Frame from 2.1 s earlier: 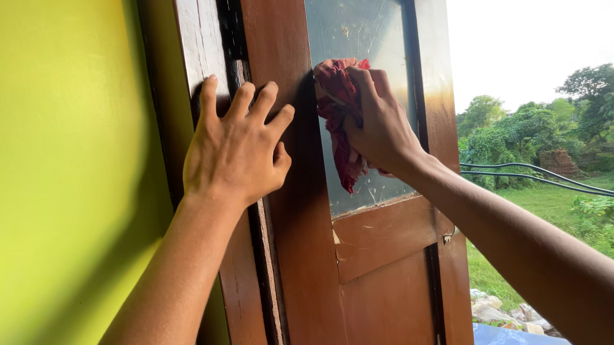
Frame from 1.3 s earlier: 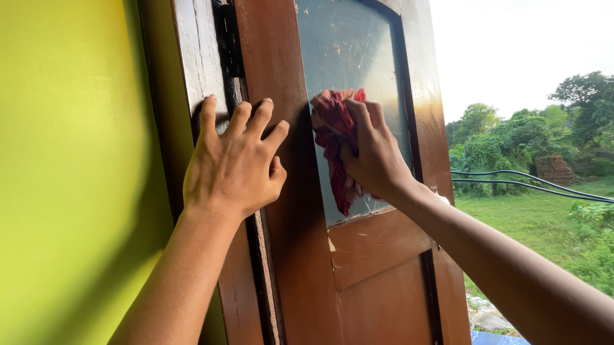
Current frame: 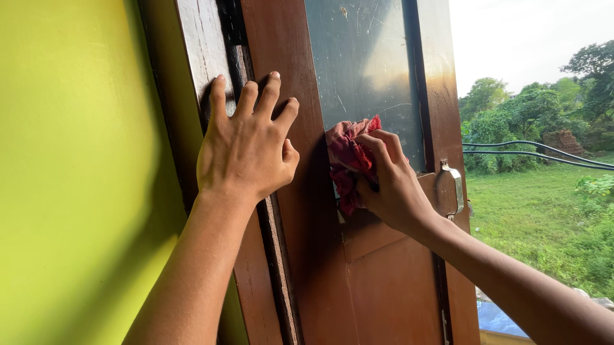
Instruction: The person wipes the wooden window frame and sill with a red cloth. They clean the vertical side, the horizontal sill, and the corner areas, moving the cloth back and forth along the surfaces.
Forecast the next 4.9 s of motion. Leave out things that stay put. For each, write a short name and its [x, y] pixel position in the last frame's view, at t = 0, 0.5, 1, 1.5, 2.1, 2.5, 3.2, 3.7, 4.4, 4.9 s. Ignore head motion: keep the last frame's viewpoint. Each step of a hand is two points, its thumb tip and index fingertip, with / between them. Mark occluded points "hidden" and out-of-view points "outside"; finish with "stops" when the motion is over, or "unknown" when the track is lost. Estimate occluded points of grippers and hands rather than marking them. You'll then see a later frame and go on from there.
red cloth: [349, 161] [383, 155] [410, 152] [358, 161] [412, 155] [377, 153] [391, 143] [413, 151] [400, 98] [404, 147]
left hand: [282, 142]/[290, 100] [285, 144]/[292, 104] [291, 158]/[297, 112] [294, 164]/[301, 116] [291, 166]/[299, 118] [292, 166]/[300, 119] [292, 168]/[301, 121] [292, 166]/[300, 116] [294, 169]/[301, 116] [294, 171]/[302, 123]
right hand: [362, 185]/[360, 139] [393, 168]/[395, 130] [416, 164]/[427, 123] [373, 181]/[359, 149] [421, 163]/[425, 124] [383, 164]/[392, 117] [400, 151]/[408, 112] [422, 159]/[428, 120] [405, 107]/[418, 65] [410, 154]/[416, 111]

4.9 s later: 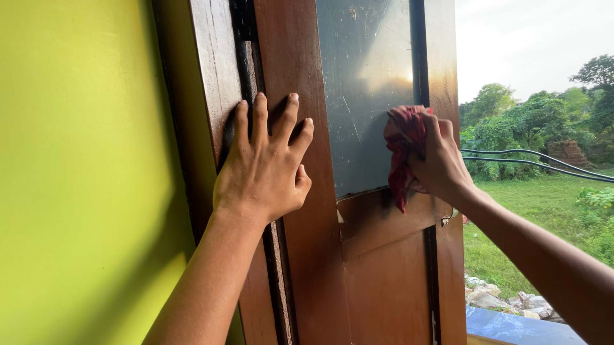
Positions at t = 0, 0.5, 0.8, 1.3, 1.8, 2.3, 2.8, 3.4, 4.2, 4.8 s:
red cloth: [405, 149] [392, 84] [382, 144] [372, 114] [365, 141] [368, 119] [364, 180] [355, 261] [335, 275] [325, 259]
left hand: [296, 167]/[306, 119] [299, 165]/[308, 114] [297, 167]/[306, 117] [299, 164]/[308, 115] [303, 166]/[311, 116] [305, 166]/[315, 120] [306, 171]/[315, 130] [297, 205]/[316, 180] [294, 201]/[304, 187] [298, 200]/[304, 186]
right hand: [410, 155]/[419, 113] [401, 89]/[411, 41] [390, 149]/[396, 108] [385, 114]/[384, 72] [378, 146]/[378, 103] [379, 113]/[379, 68] [375, 184]/[369, 141] [365, 271]/[366, 224] [350, 292]/[343, 244] [341, 279]/[332, 232]

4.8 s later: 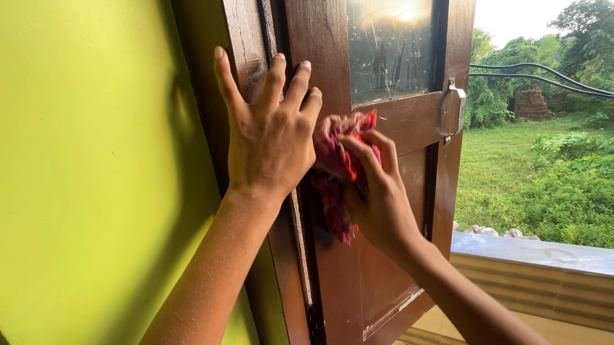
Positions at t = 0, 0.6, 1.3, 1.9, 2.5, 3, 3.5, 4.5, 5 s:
red cloth: [338, 168] [341, 193] [344, 209] [331, 140] [333, 208] [330, 167] [333, 207] [335, 151] [343, 203]
left hand: [306, 107]/[312, 93] [304, 111]/[309, 97] [284, 109]/[311, 55] [245, 120]/[248, 49] [249, 115]/[257, 58] [258, 114]/[259, 61] [248, 125]/[241, 67] [260, 179]/[251, 128] [263, 185]/[255, 136]
right hand: [353, 187]/[345, 138] [360, 206]/[347, 161] [359, 227]/[354, 181] [352, 156]/[339, 106] [351, 222]/[339, 181] [351, 184]/[337, 138] [352, 220]/[339, 176] [350, 166]/[349, 110] [360, 218]/[354, 170]

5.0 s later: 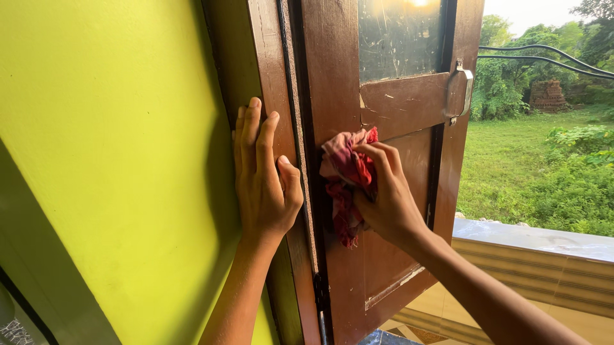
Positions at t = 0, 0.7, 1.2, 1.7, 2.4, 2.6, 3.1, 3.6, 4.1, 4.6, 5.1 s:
red cloth: [347, 178] [343, 193] [344, 152] [341, 225] [341, 183] [342, 195] [342, 207] [341, 207] [344, 240] [346, 235] [343, 224]
left hand: [277, 157]/[270, 112] [275, 161]/[266, 117] [275, 162]/[269, 120] [276, 163]/[268, 121] [279, 179]/[269, 137] [277, 181]/[267, 137] [279, 192]/[266, 146] [281, 195]/[267, 150] [280, 196]/[267, 153] [283, 200]/[271, 159] [282, 205]/[268, 164]
right hand: [363, 192]/[358, 147] [356, 210]/[353, 166] [355, 164]/[356, 120] [351, 246]/[352, 204] [353, 197]/[352, 155] [354, 214]/[353, 173] [348, 217]/[355, 179] [354, 224]/[356, 182] [354, 254]/[357, 214] [356, 253]/[359, 212] [354, 237]/[359, 196]

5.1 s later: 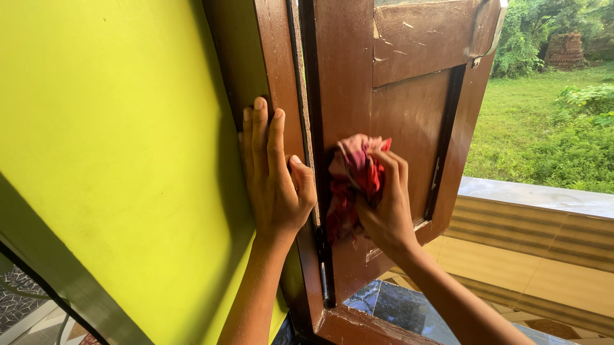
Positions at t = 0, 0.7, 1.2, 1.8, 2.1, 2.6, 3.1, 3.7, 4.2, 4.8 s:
red cloth: [353, 180] [357, 214] [361, 226] [352, 247] [365, 259] [350, 276] [361, 273] [375, 255] [358, 290] [354, 286]
left hand: [289, 158]/[274, 109] [294, 161]/[276, 116] [299, 176]/[279, 133] [298, 177]/[279, 134] [297, 178]/[278, 134] [297, 180]/[277, 137] [297, 179]/[278, 137] [299, 186]/[282, 148] stops
right hand: [364, 194]/[373, 149] [363, 230]/[374, 190] [371, 228]/[375, 187] [361, 256]/[362, 216] [373, 244]/[398, 214] [350, 274]/[372, 240] [363, 255]/[390, 236] [382, 237]/[407, 213] [361, 277]/[385, 253] [354, 284]/[373, 253]

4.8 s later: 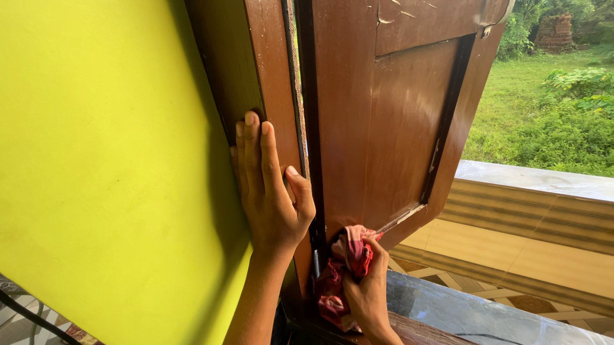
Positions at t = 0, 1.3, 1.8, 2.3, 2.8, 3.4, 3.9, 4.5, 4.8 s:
red cloth: [345, 270] [347, 250] [348, 254] [351, 247] [351, 247] [350, 253] [358, 245] [379, 243] [379, 245]
left hand: [283, 168]/[262, 123] [288, 183]/[266, 140] [285, 186]/[265, 143] [285, 187]/[265, 144] [286, 188]/[268, 146] [284, 202]/[265, 162] [325, 267]/[325, 234] [340, 266]/[326, 231] [352, 268]/[339, 237]
right hand: [346, 269]/[365, 237] [343, 245]/[370, 211] [343, 256]/[365, 218] [346, 250]/[367, 212] [349, 243]/[371, 207] [350, 252]/[367, 214] [362, 247]/[373, 209] [386, 239]/[393, 204] [383, 240]/[396, 211]

